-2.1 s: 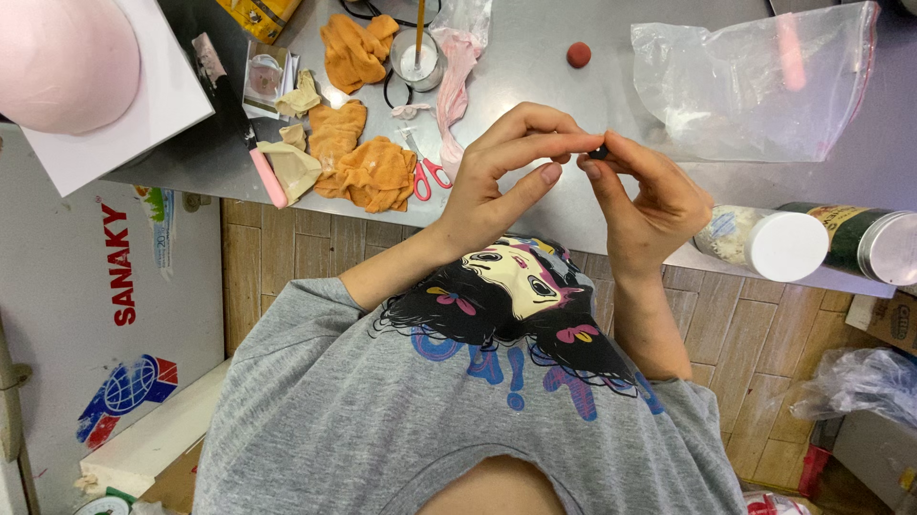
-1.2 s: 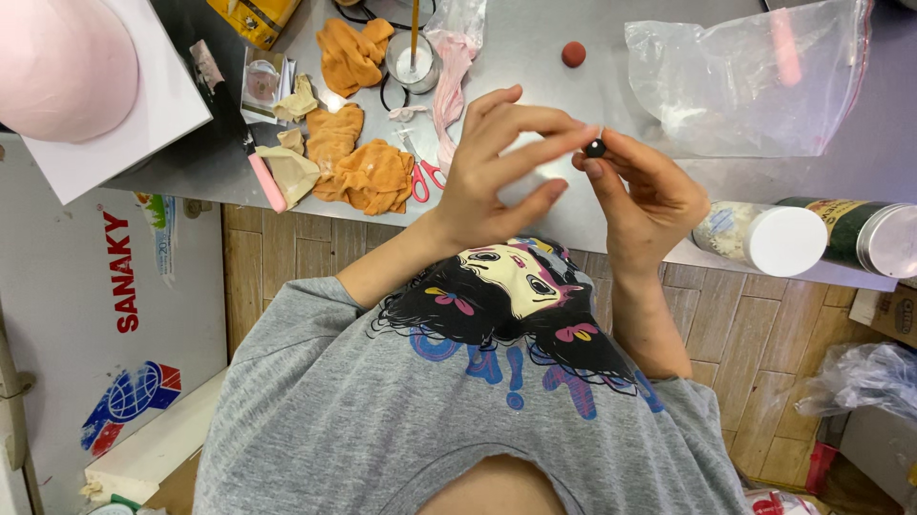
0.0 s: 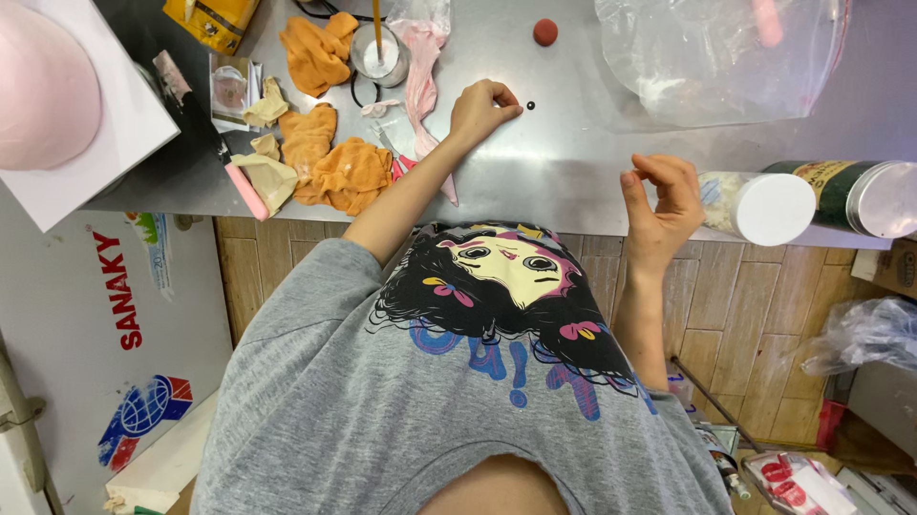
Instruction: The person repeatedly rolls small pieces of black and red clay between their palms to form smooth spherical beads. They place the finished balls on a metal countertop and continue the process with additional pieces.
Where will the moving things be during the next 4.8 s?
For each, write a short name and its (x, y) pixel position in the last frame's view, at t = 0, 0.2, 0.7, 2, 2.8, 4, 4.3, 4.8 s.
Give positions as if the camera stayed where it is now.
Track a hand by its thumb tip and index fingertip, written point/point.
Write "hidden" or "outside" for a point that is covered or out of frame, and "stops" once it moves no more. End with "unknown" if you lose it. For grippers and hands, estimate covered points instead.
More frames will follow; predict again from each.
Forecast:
small black clay bead with white dot: (537, 119) (531, 113) (518, 102) (518, 102) (518, 102) (518, 102) (518, 102) hidden
left hand: (518, 111)/(512, 108) (519, 107)/(514, 104) (507, 88)/(508, 79) (511, 95)/(506, 83) (230, 186)/(212, 174) (138, 215)/(66, 195) (130, 234)/(70, 211) outside
right hand: (624, 172)/(639, 160) (620, 174)/(631, 161) (623, 168)/(632, 157) (621, 159)/(625, 152) (567, 149)/(577, 116) (205, 198)/(181, 174) (176, 203)/(147, 166) (18, 364)/outside

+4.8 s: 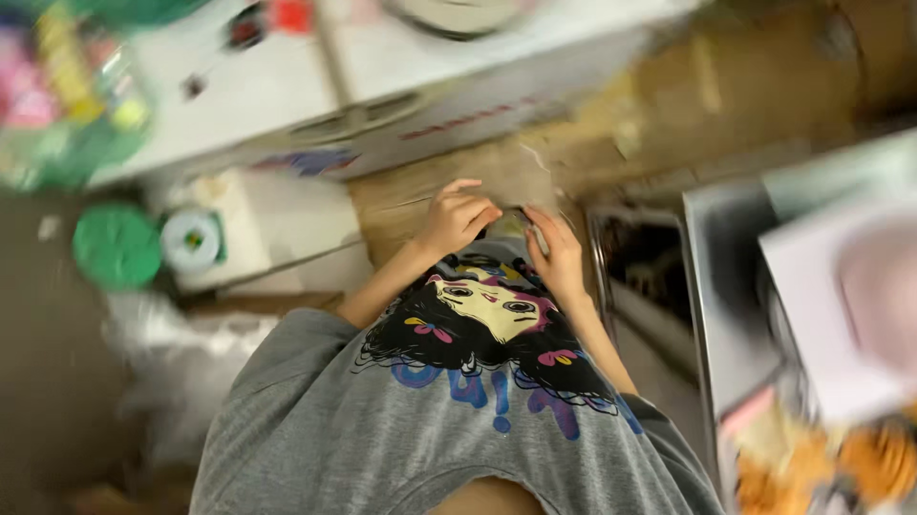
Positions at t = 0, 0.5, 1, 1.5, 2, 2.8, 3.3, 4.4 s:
red clay in plastic wrapper: (291, 14) (291, 14) (278, 10) (234, 4) (230, 23) outside stops
small red clay piece: hidden hidden hidden hidden hidden outside (173, 10) outside
left hand: (499, 212)/(489, 215) (249, 98)/(241, 92) (242, 14)/outside outside (216, 16)/(208, 8) outside (147, 9)/outside outside
right hand: (529, 233)/(530, 213) (326, 72)/(324, 20) (287, 33)/outside (245, 29)/outside (238, 47)/(233, 7) (248, 12)/(244, 12) (217, 25)/(214, 19) (262, 20)/(256, 25)

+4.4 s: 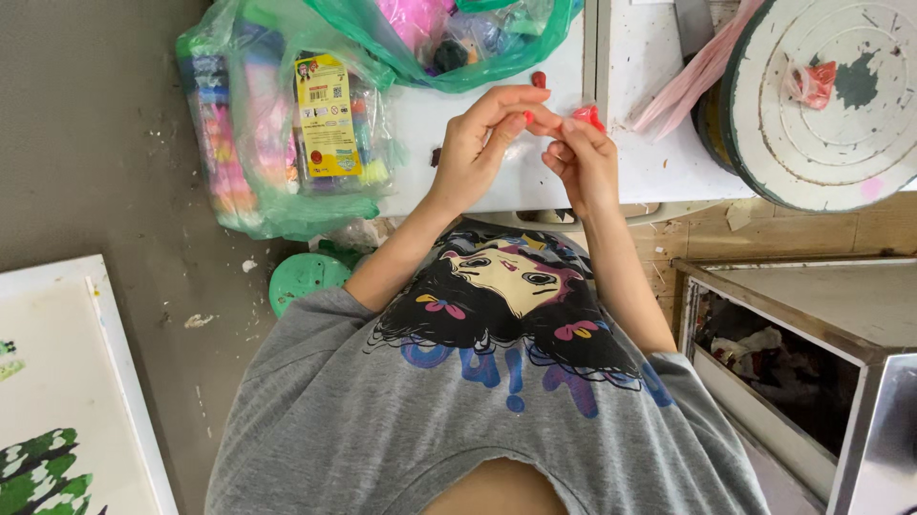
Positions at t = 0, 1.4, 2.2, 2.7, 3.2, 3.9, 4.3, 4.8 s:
small red clay piece: (529, 117) hidden (621, 164) (630, 165) (633, 170) (637, 178) (639, 180) (650, 177)
left hand: (530, 119)/(541, 94) (607, 227)/(619, 160) (605, 231)/(627, 164) (614, 233)/(630, 158) (685, 161)/(722, 90) (617, 207)/(630, 175) (620, 231)/(642, 167) (625, 243)/(646, 169)
right hand: (572, 126)/(560, 127) (743, 133)/(687, 38) (763, 146)/(720, 38) (760, 142)/(714, 35) (708, 141)/(651, 42) (768, 150)/(721, 44) (774, 153)/(731, 42) (794, 154)/(754, 40)

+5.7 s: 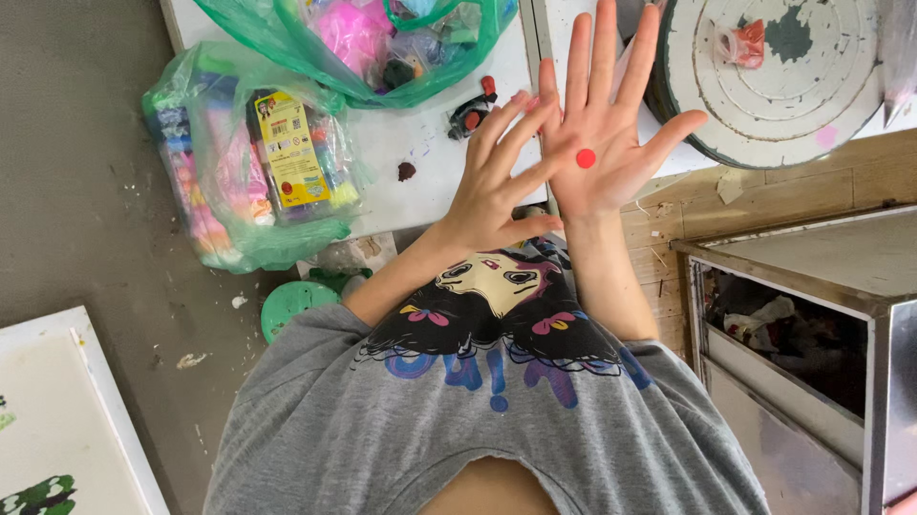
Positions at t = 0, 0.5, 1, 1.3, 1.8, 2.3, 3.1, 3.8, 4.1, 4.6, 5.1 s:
red clay in plastic wrapper: hidden (540, 112) (540, 112) (540, 112) (540, 112) (540, 112) (546, 117) (555, 98) stops
small red clay piece: (585, 157) (586, 158) (588, 161) (588, 163) hidden hidden hidden (553, 124) (563, 141) hidden hidden
left hand: (566, 226)/(574, 142) (570, 243)/(582, 168) (589, 246)/(598, 153) (577, 240)/(590, 151) (602, 233)/(614, 123) (492, 75)/(495, 21) (529, 116)/(534, 107) (542, 128)/(545, 119) (561, 147)/(560, 133) (644, 266)/(677, 259) (814, 506)/(871, 474)
right hand: (717, 112)/(659, 12) (717, 120)/(663, 19) (720, 128)/(667, 24) (716, 125)/(664, 26) (687, 129)/(628, 32) (522, 163)/(504, 134) (537, 132)/(550, 106) (588, 98)/(564, 86) (617, 120)/(576, 90) (754, 227)/(727, 162) outside

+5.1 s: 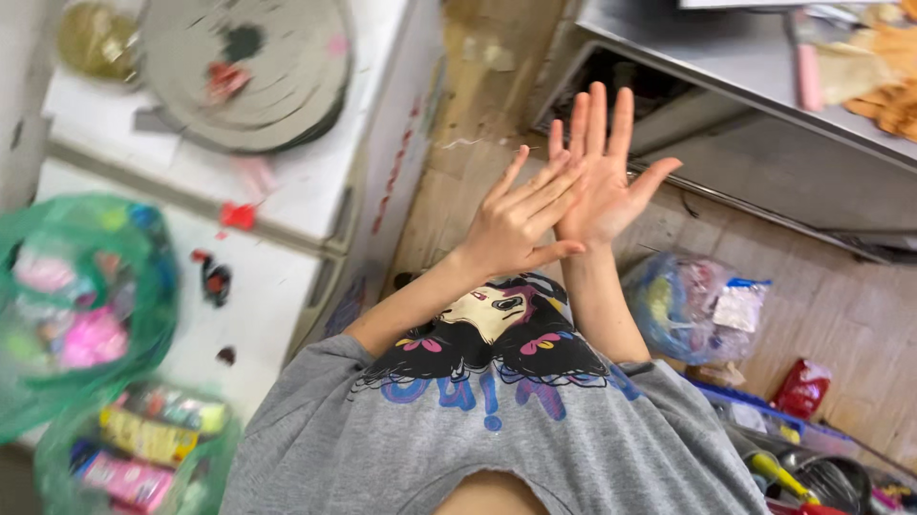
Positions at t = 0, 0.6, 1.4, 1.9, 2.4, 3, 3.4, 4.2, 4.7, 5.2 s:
left hand: (583, 247)/(580, 183) (849, 266)/(887, 215) outside outside outside outside outside outside outside outside
right hand: (688, 162)/(635, 88) outside outside outside outside outside outside outside outside outside

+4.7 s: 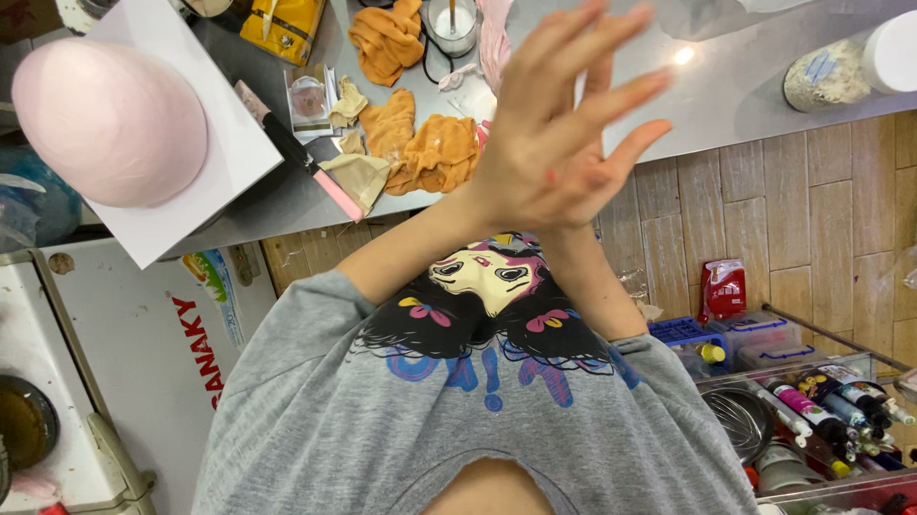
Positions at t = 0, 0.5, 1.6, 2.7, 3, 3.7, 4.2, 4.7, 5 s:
small red clay piece: hidden hidden (589, 184) (588, 175) (588, 175) (586, 178) (567, 126) (553, 142) (551, 153)
left hand: (618, 158)/(639, 82) (646, 102)/(618, 17) (556, 250)/(584, 168) (549, 260)/(584, 161) (554, 261)/(590, 164) (582, 189)/(581, 171) (561, 132)/(556, 97) (551, 140)/(565, 128) (545, 162)/(564, 142)
right hand: (651, 125)/(590, 38) (650, 143)/(574, 59) (725, 132)/(632, 27) (716, 113)/(629, 19) (712, 113)/(628, 22) (709, 122)/(618, 34) (575, 135)/(559, 115) (561, 151)/(546, 140) (569, 149)/(550, 147)

